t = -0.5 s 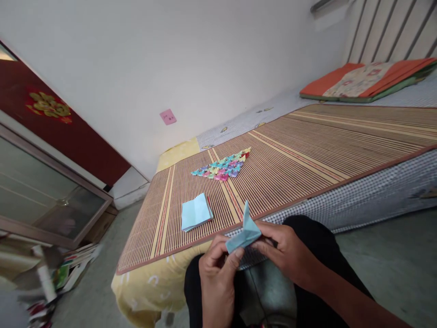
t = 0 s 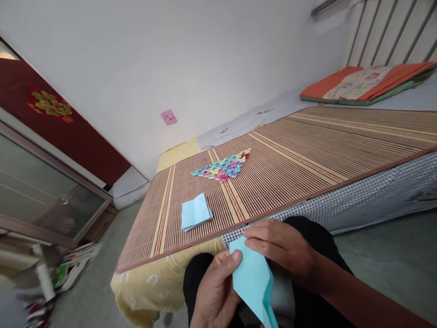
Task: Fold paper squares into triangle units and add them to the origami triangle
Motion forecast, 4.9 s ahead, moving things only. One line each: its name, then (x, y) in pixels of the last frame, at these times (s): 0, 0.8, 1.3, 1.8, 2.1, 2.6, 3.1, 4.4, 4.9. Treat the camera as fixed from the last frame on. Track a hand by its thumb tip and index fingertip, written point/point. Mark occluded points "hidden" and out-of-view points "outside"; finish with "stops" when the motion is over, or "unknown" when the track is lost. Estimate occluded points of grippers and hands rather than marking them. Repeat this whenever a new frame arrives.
light blue folded paper sheet: (253, 278) (251, 258) (249, 247) (255, 258) (250, 242) (258, 246) (261, 259) (263, 262) (264, 265)
left hand: (240, 251)/(248, 257) (239, 240)/(244, 233) (249, 244)/(254, 241) (254, 242)/(259, 249) (251, 240)/(251, 236) (259, 243)/(257, 239) (259, 237)/(258, 253) (259, 238)/(255, 255) (258, 241)/(256, 257)
right hand: (260, 255)/(245, 249) (267, 261)/(254, 262) (258, 261)/(258, 266) (262, 269)/(256, 279) (260, 244)/(260, 247) (263, 235)/(276, 250) (265, 244)/(281, 256) (260, 238)/(276, 252) (260, 241)/(276, 253)

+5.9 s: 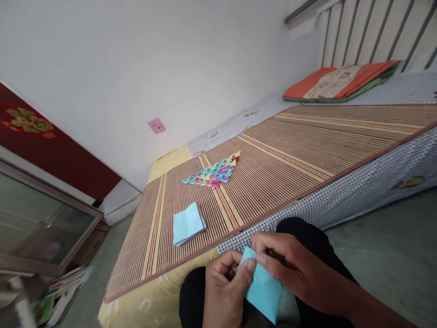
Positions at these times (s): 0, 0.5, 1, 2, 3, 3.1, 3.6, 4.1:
light blue folded paper sheet: (262, 284) (247, 270) (241, 260) (243, 256) (253, 268) (252, 267) (256, 263) (243, 257)
left hand: (253, 257)/(249, 275) (236, 248)/(235, 263) (231, 248)/(233, 258) (228, 249)/(230, 260) (237, 248)/(237, 264) (237, 249)/(236, 265) (243, 246)/(243, 262) (231, 238)/(229, 252)
right hand: (255, 253)/(273, 269) (247, 251)/(261, 262) (237, 266)/(235, 260) (238, 261)/(246, 266) (244, 261)/(257, 270) (245, 254)/(260, 269) (246, 255)/(258, 268) (265, 288)/(285, 303)

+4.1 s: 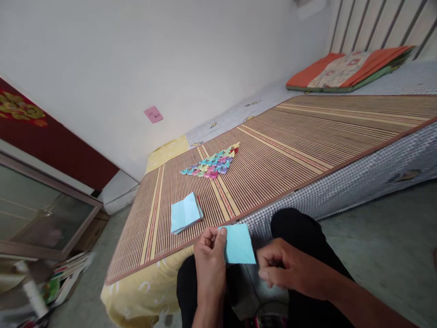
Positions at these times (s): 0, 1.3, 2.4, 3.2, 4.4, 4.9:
light blue folded paper sheet: (238, 244) (259, 262) (264, 265) (260, 254) (256, 255) (256, 255)
left hand: (227, 226)/(224, 240) (247, 241)/(245, 256) (253, 241)/(250, 254) (248, 233)/(244, 246) (245, 236)/(240, 248) (252, 240)/(248, 244)
right hand: (258, 272)/(276, 286) (251, 243)/(268, 258) (259, 242)/(251, 241) (254, 254)/(266, 272) (253, 250)/(263, 256) (249, 244)/(262, 255)

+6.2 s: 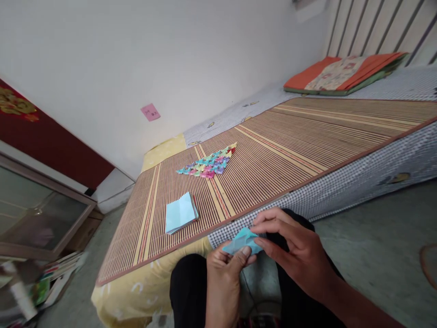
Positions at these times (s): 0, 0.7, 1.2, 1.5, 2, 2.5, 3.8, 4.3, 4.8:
light blue folded paper sheet: (244, 242) (247, 244) (245, 238) (241, 235) (234, 233) (230, 232) (237, 236) (231, 235) (228, 236)
left hand: (250, 244)/(251, 243) (257, 247)/(259, 243) (248, 240)/(249, 233) (239, 237)/(240, 231) (239, 239)/(236, 236) (237, 239)/(228, 231) (230, 238)/(234, 239) (233, 234)/(234, 236) (236, 235)/(232, 237)
right hand: (259, 237)/(252, 235) (253, 243)/(257, 250) (257, 246)/(248, 250) (254, 249)/(245, 252) (252, 253)/(239, 248) (244, 231)/(247, 237) (237, 236)/(238, 232) (231, 233)/(234, 235) (231, 242)/(245, 253)

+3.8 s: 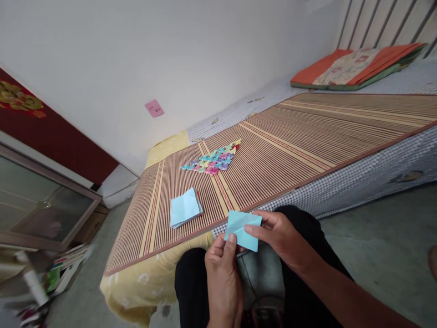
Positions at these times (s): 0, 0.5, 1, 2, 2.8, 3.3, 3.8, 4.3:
light blue folded paper sheet: (243, 230) (236, 229) (234, 230) (226, 231) (228, 227) (232, 231) (246, 239) (249, 234)
left hand: (236, 232)/(240, 233) (239, 228)/(239, 230) (241, 228)/(237, 231) (231, 225)/(229, 234) (229, 228)/(232, 235) (232, 232)/(232, 227) (245, 240)/(249, 246) (246, 244)/(239, 250)
right hand: (243, 230)/(243, 226) (236, 227)/(239, 229) (236, 235)/(250, 247) (232, 242)/(242, 256) (239, 238)/(242, 251) (247, 236)/(238, 231) (247, 238)/(252, 247) (248, 232)/(252, 242)

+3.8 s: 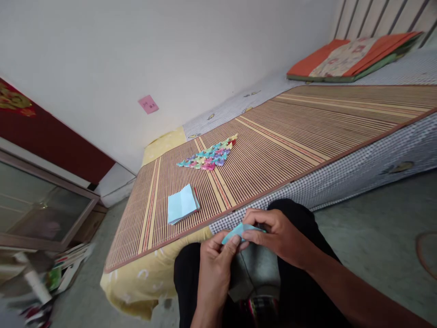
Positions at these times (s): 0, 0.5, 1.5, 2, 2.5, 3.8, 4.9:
left hand: (240, 234)/(245, 239) (241, 237)/(234, 244) (240, 239)/(238, 255) (236, 236)/(231, 242) (233, 234)/(225, 230) (251, 235)/(248, 241) (241, 233)/(238, 243)
right hand: (242, 232)/(247, 241) (243, 226)/(247, 236) (240, 236)/(244, 243) (242, 229)/(250, 244) (244, 229)/(253, 242) (247, 220)/(254, 233) (238, 241)/(252, 240)

